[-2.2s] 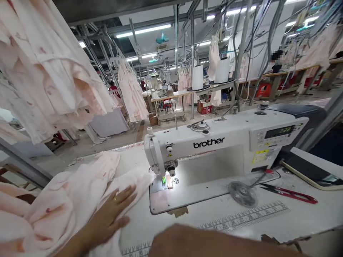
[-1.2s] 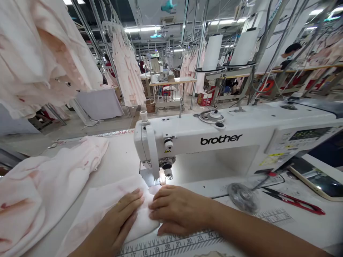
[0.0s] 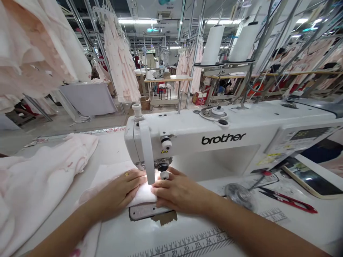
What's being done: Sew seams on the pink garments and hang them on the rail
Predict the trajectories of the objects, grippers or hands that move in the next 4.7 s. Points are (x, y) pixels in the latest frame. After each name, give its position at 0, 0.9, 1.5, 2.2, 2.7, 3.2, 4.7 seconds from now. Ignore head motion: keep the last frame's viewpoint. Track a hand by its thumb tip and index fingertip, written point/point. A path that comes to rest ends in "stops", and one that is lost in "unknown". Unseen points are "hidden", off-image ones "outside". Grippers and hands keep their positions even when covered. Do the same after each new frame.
pale pink printed garment: (51, 186) (51, 187) (55, 186) (54, 186) (52, 187) (51, 190) (70, 190)
left hand: (137, 188)/(150, 178) (131, 188)/(152, 186) (134, 188)/(151, 188) (129, 182)/(146, 178) (131, 176)/(141, 175) (123, 182)/(126, 172) (139, 191)/(153, 185)
right hand: (156, 205)/(155, 196) (157, 203)/(154, 192) (156, 207)/(156, 192) (157, 198)/(157, 187) (158, 196)/(157, 187) (156, 199)/(152, 193) (153, 200)/(155, 194)

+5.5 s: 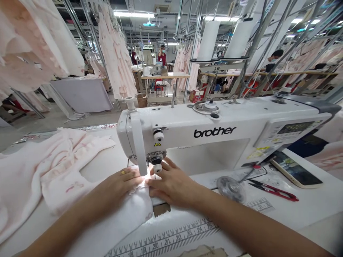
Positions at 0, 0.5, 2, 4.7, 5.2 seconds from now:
pale pink printed garment: (67, 182) (59, 182) outside hidden hidden
left hand: (132, 184)/(149, 179) (132, 182)/(146, 176) outside/(148, 240) unknown
right hand: (149, 193)/(149, 185) (147, 198)/(150, 181) (143, 228)/(133, 214) unknown

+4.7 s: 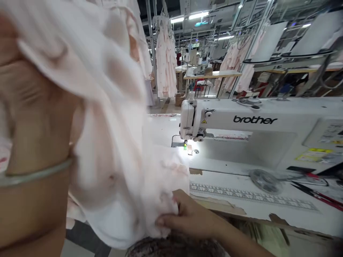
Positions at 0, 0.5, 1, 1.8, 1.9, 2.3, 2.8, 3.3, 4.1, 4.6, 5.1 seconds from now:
pale pink printed garment: (113, 136) (119, 154) (133, 145) (144, 141) (146, 141) (148, 141) (146, 141) (149, 142) (148, 144) (148, 143) (152, 143)
right hand: (158, 229)/(152, 221) (180, 162)/(172, 157) (192, 160)/(187, 148) (188, 162)/(188, 162) (188, 161)/(189, 160) (189, 166)/(192, 170) (188, 166)/(190, 160) (189, 167)/(190, 161) (188, 164)/(190, 160) (190, 159)/(191, 157) (190, 159)/(190, 154)

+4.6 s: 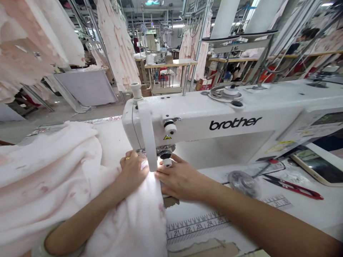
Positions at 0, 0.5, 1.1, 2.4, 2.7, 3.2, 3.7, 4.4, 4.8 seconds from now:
pale pink printed garment: (78, 189) (87, 186) (85, 193) (89, 190) (89, 191) (85, 186) (90, 188) (95, 188) (93, 187)
left hand: (144, 166)/(142, 171) (144, 169)/(140, 170) (142, 211)/(150, 207) (148, 219)/(158, 188) (133, 197)/(141, 190) (131, 180)/(138, 171) (142, 185)/(144, 193) (139, 191)/(146, 192) (146, 195)/(153, 204)
right hand: (158, 186)/(160, 180) (158, 187)/(159, 176) (166, 219)/(168, 205) (160, 224)/(168, 223) (163, 218)/(165, 220) (153, 200)/(153, 189) (158, 203)/(149, 197) (161, 200)/(165, 192) (162, 202)/(170, 195)

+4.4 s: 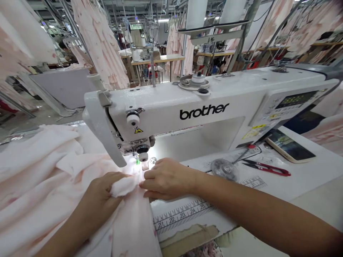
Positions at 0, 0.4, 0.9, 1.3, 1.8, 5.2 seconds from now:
pale pink printed garment: (70, 191) (67, 191) (53, 193) (59, 191) (73, 185) outside
left hand: (121, 189)/(130, 189) (129, 192)/(137, 201) (123, 184)/(140, 182) (123, 184)/(143, 179) (129, 181)/(135, 186) unknown
right hand: (144, 195)/(150, 187) (145, 197)/(155, 189) (143, 181)/(145, 177) (144, 179)/(150, 178) (146, 179)/(154, 179) outside

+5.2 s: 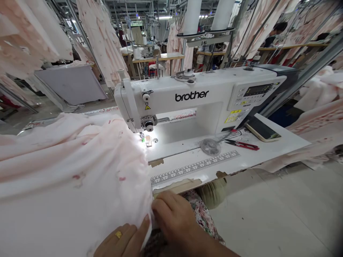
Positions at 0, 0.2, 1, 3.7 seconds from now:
pale pink printed garment: (75, 186) (76, 176) (87, 164) (92, 147)
right hand: (156, 209)/(150, 213) (150, 208)/(147, 204) (159, 197)/(156, 199) (150, 175)/(150, 175)

